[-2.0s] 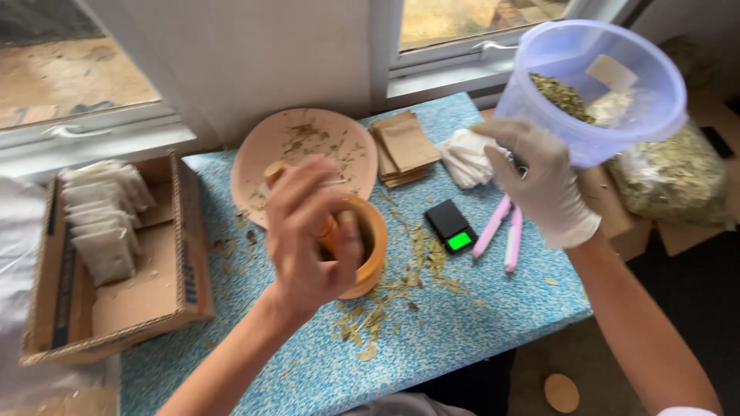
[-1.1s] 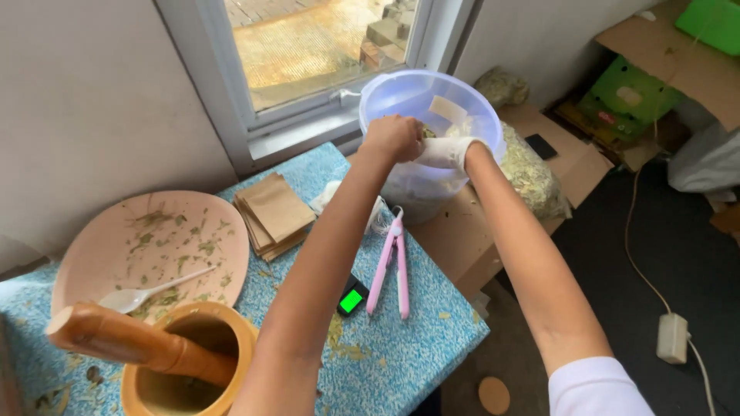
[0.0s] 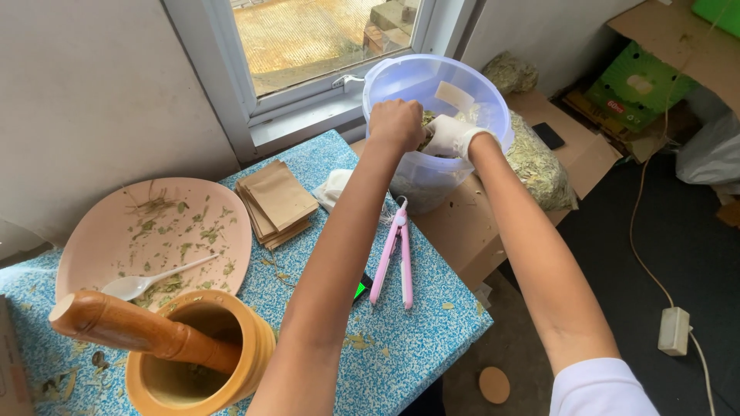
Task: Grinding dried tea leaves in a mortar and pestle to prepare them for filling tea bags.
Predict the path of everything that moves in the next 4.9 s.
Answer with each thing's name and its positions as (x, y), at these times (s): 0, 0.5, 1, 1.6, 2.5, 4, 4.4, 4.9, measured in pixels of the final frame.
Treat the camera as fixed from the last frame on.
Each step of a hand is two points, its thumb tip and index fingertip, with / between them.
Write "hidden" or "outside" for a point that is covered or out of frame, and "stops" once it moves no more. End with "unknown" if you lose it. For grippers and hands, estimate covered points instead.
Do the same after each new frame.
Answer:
handful of dried tea leaves: (428, 129) (428, 122) (424, 123) (431, 121) (341, 112) (201, 396) (215, 408) (215, 408)
left hand: (420, 132)/(416, 124) (412, 125)/(410, 111) (410, 123)/(409, 112) (412, 122)/(411, 105) (247, 83)/(317, 73) (175, 382)/(116, 372) (133, 389)/outside (403, 345)/(403, 338)
right hand: (425, 153)/(425, 150) (419, 136)/(417, 126) (416, 151)/(419, 147) (419, 137)/(415, 122) (333, 103)/(317, 91) (211, 340)/(169, 357) (186, 359)/(169, 358) (286, 202)/(277, 204)

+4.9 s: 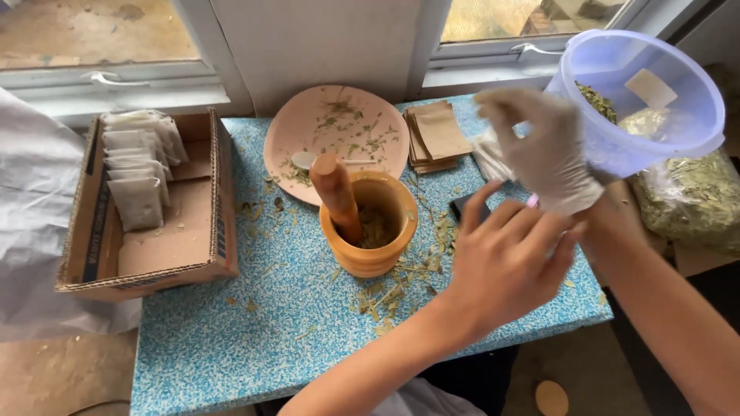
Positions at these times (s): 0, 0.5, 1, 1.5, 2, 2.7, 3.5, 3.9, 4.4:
handful of dried tea leaves: hidden hidden hidden hidden hidden hidden (627, 101) (621, 113) (617, 117)
left hand: (574, 225)/(568, 226) (595, 88)/(605, 75) (567, 124)/(559, 121) (605, 103)/(597, 105) (599, 105)/(598, 110) (602, 98)/(600, 95) (596, 93)/(606, 82) (602, 97)/(607, 83) (603, 98)/(607, 87)
right hand: (486, 100)/(476, 100) (620, 81)/(617, 91) (618, 105)/(616, 101) (589, 125)/(586, 111) (596, 119)/(598, 106) (605, 114)/(613, 109) (609, 118)/(627, 113) (596, 132)/(595, 138) (600, 146)/(594, 143)

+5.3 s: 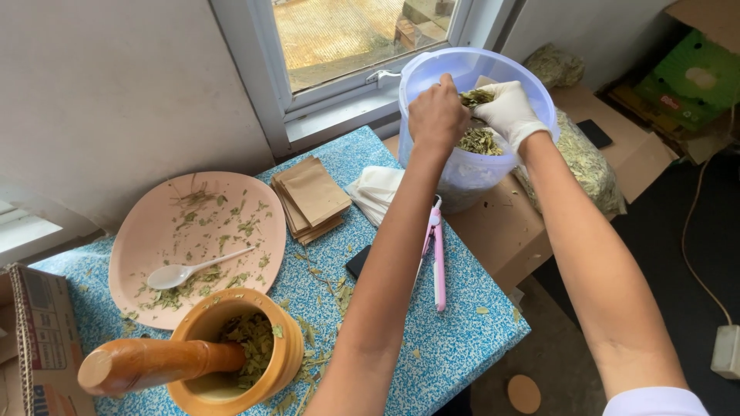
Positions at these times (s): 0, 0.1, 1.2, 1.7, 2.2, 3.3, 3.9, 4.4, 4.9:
wooden mortar: (235, 351) (235, 351) (235, 351) (235, 351) (235, 351) (235, 355) (243, 365) (249, 360) (258, 354)
wooden pestle: (163, 362) (163, 362) (163, 362) (163, 362) (163, 362) (160, 343) (198, 367) (198, 375) (201, 363)
handful of dried tea leaves: (476, 98) (482, 94) (306, 209) (237, 299) (232, 376) outside stops
left hand: (449, 106)/(451, 98) (462, 97)/(453, 91) (238, 208)/(270, 172) outside (225, 369)/(181, 337) outside/(155, 339) outside/(173, 343) outside/(188, 334) (283, 412)/(198, 322)
right hand: (475, 114)/(468, 108) (464, 105)/(464, 93) (291, 209)/(289, 188) (244, 308)/(230, 303) (245, 330)/(195, 338) (132, 374)/(180, 332) (174, 378)/(198, 378) (160, 390)/(200, 395) (163, 371)/(205, 383)

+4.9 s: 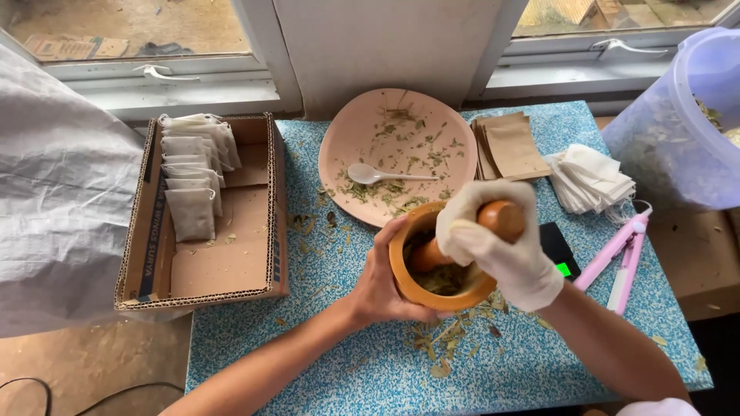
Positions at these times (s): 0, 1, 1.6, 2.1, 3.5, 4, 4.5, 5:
wooden mortar: (442, 260) (440, 253) (438, 246) stops
wooden pestle: (465, 238) (474, 247) (467, 240) (462, 243) (462, 248) (455, 231) (450, 219) (461, 224)
left hand: (452, 317)/(408, 210) (438, 304)/(410, 197) (436, 308)/(410, 184) stops
right hand: (442, 229)/(460, 256) (460, 233)/(481, 251) (445, 219)/(465, 246) (427, 234)/(450, 257) (416, 254)/(438, 268) (420, 237)/(446, 249) (410, 233)/(435, 235) (405, 246)/(434, 244)

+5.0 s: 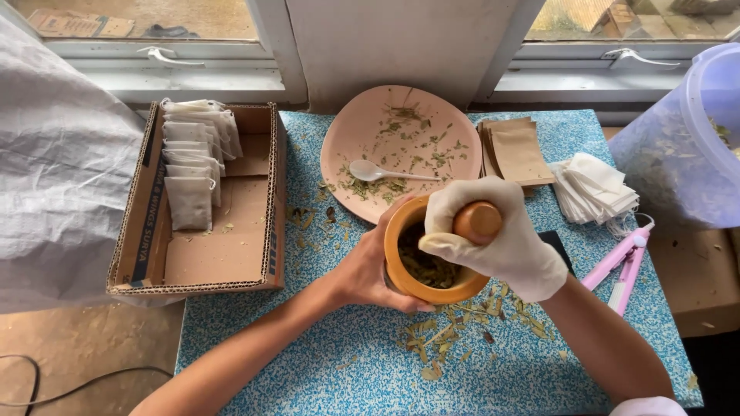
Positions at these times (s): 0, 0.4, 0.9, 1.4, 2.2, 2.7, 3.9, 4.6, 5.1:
wooden pestle: (465, 231) (467, 229) (457, 237) (481, 246) (485, 234) (481, 243) (453, 236) (452, 245) (452, 244)
left hand: (431, 310)/(418, 188) (430, 312)/(417, 189) (430, 312)/(418, 189) (433, 310)/(421, 187) (423, 314)/(423, 203) (431, 313)/(420, 188) stops
right hand: (408, 250)/(437, 250) (410, 251)/(436, 249) (423, 244)/(444, 245) (497, 259)/(501, 259) (454, 248)/(470, 251) (446, 233)/(468, 251) (409, 229)/(435, 243) (406, 236)/(432, 250) (407, 244)/(434, 257)

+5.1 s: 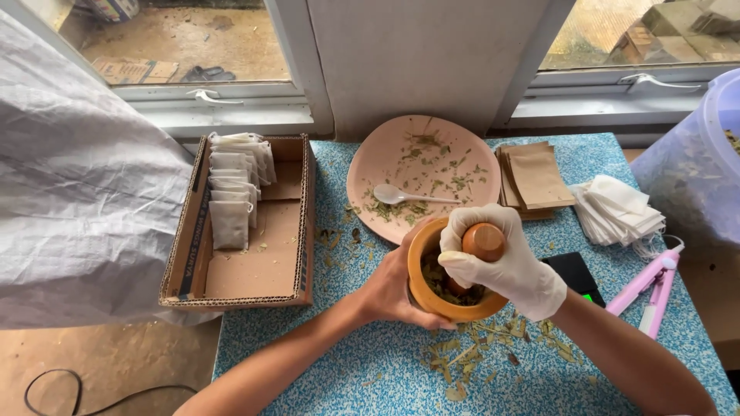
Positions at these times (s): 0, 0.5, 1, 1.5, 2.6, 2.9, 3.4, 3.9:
wooden pestle: (472, 258) (471, 259) (471, 257) (472, 257) (497, 252) (480, 246) (481, 257) (472, 252)
right hand: (429, 257)/(456, 270) (428, 253)/(455, 264) (428, 256)/(457, 266) (430, 257)/(456, 269) (461, 261)/(476, 271) (448, 258)/(465, 266) (437, 274)/(458, 274) (427, 255)/(450, 263)

